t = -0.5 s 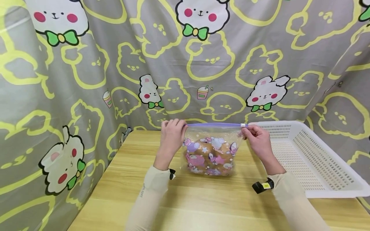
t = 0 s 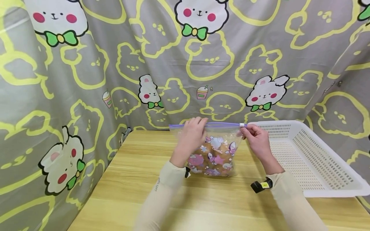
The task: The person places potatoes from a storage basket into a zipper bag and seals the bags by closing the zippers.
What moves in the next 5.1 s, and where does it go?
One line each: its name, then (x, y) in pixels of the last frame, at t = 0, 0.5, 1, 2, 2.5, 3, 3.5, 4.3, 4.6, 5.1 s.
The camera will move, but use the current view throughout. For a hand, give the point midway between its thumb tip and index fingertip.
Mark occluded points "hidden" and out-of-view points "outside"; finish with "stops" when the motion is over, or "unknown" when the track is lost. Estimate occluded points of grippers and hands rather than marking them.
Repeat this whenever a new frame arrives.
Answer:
left hand: (206, 124) (222, 122) (232, 122) (242, 127) (243, 126) (244, 128) (241, 127) (236, 128) (226, 128) (207, 130)

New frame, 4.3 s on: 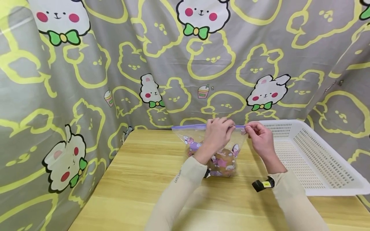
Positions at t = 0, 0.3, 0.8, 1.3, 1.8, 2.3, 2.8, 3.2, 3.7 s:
printed clear zipper bag of potatoes: (212, 150) (212, 151) (213, 152) (213, 151) (213, 152) (214, 154) (210, 162) (210, 160) (209, 159)
left hand: (237, 127) (227, 127) (208, 128) (193, 130) (181, 129) (180, 131) (177, 132) (178, 132) (183, 135)
right hand: (248, 127) (248, 128) (249, 129) (250, 129) (252, 129) (253, 131) (250, 134) (243, 128) (238, 127)

